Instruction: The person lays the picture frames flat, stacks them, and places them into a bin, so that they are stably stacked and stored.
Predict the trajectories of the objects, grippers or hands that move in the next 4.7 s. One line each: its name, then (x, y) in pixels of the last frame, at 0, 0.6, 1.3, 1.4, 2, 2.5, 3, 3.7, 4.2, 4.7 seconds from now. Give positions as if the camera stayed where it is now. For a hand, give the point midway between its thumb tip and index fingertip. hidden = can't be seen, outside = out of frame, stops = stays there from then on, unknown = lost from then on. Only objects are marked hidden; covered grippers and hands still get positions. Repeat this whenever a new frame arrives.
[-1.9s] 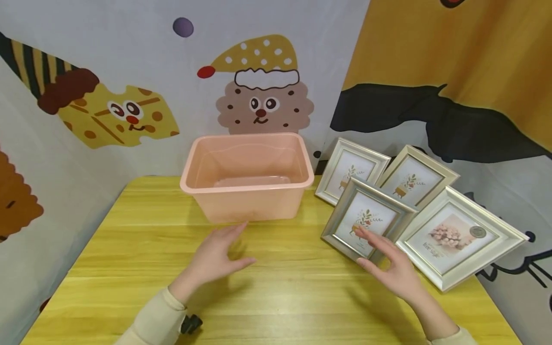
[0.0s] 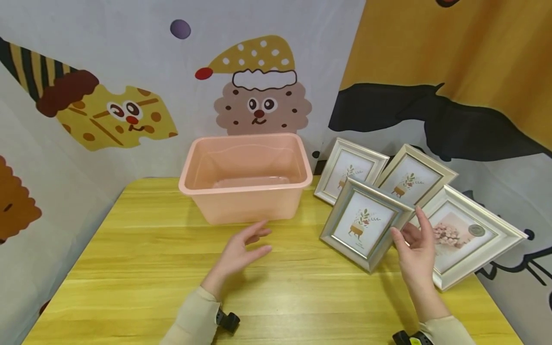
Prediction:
grey picture frame with deer print: (364, 223) (344, 232) (330, 239) (330, 239) (335, 233) (332, 230) (330, 230) (326, 226) (307, 231) (291, 240)
left hand: (270, 235) (287, 224) (296, 217) (297, 218) (303, 232) (303, 244) (298, 246) (286, 243) (265, 231) (248, 226)
right hand: (408, 221) (393, 218) (374, 218) (374, 219) (377, 219) (375, 218) (373, 219) (369, 221) (354, 226) (338, 238)

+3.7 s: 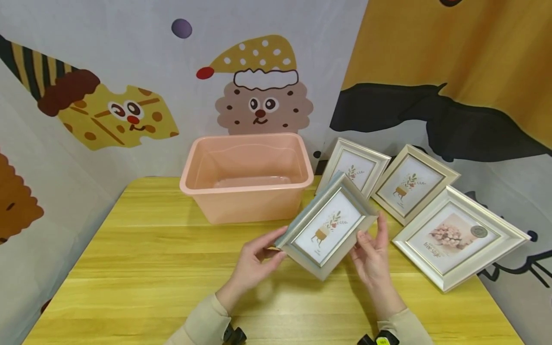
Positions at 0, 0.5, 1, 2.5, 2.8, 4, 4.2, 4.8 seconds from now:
grey picture frame with deer print: (327, 227) (308, 232) (292, 241) (283, 248) stops
left hand: (287, 243) (266, 231) (249, 227) (247, 230) (247, 231) (248, 235) (248, 234) (258, 241)
right hand: (370, 222) (356, 227) (339, 238) (321, 250) (321, 252) (333, 250) (339, 249) (379, 241)

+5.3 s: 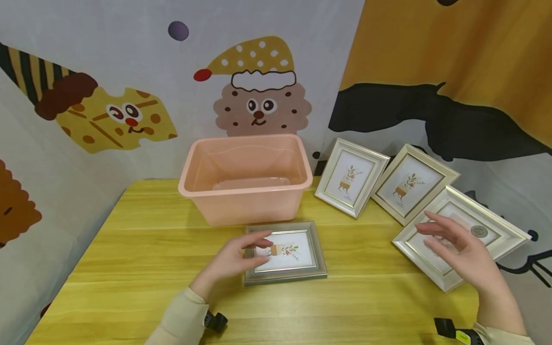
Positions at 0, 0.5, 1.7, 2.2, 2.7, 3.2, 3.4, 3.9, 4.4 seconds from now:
white picture frame with pink flower print: (453, 237) (453, 237) (449, 238) (414, 236) (393, 235) (379, 239) (375, 240) (368, 241) (363, 240)
left hand: (271, 247) (285, 247) (305, 245) (316, 238) (323, 226) (331, 219) (334, 220) (336, 223) (336, 237)
right hand: (427, 228) (505, 213) (503, 229) (467, 225) (446, 225) (430, 224) (425, 224) (416, 222) (410, 221)

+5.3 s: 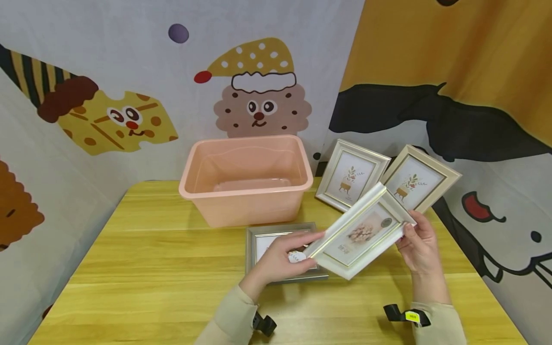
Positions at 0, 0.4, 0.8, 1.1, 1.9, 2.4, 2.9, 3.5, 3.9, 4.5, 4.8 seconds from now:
white picture frame with pink flower print: (360, 234) (352, 232) (340, 229) (332, 227) (304, 233) (292, 239) (287, 242) (283, 246) stops
left hand: (322, 250) (312, 249) (297, 243) (289, 237) (257, 225) (247, 219) (245, 220) (245, 222) (247, 223) (248, 226) (249, 228)
right hand: (410, 219) (400, 219) (389, 218) (382, 219) (346, 230) (335, 241) (328, 244) (323, 250) stops

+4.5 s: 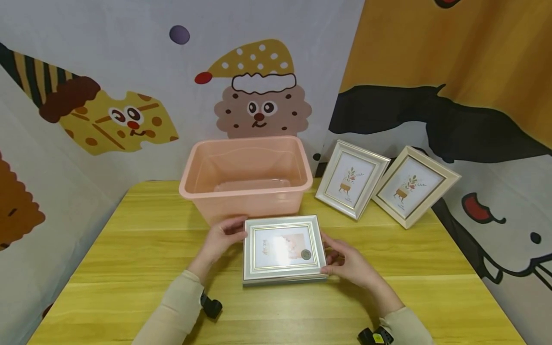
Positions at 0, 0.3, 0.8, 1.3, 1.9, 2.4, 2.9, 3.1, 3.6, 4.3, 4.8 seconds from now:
white picture frame with deer print: (351, 179) (351, 179) (351, 179) (351, 179) (351, 179) (351, 179) (351, 179) (351, 179) (351, 179) (354, 186) (363, 197)
left hand: (248, 226) (248, 228) (249, 231) (246, 233) (243, 237) (247, 240) (254, 235) (257, 235) (271, 235) (293, 233) (308, 226)
right hand: (322, 252) (323, 252) (323, 253) (327, 251) (345, 235) (377, 204) (393, 176) (391, 169) (385, 164) (388, 173) (401, 183)

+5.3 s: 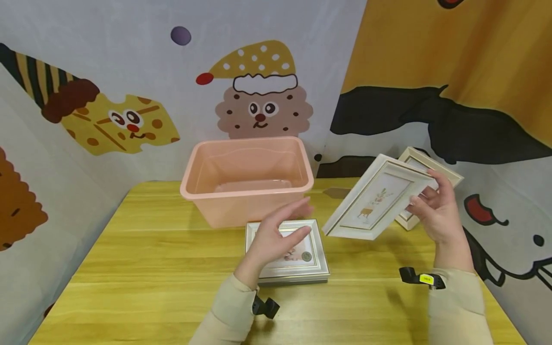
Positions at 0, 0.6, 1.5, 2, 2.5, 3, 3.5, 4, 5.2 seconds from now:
white picture frame with deer print: (378, 199) (366, 211) (352, 204) (346, 204) (342, 204) (340, 205) (337, 208) (334, 212) (304, 232)
left hand: (312, 215) (317, 202) (318, 216) (314, 221) (307, 227) (301, 227) (296, 231) (291, 232) (258, 219)
right hand: (420, 184) (403, 188) (387, 189) (385, 190) (383, 192) (382, 194) (381, 201) (378, 207) (350, 223)

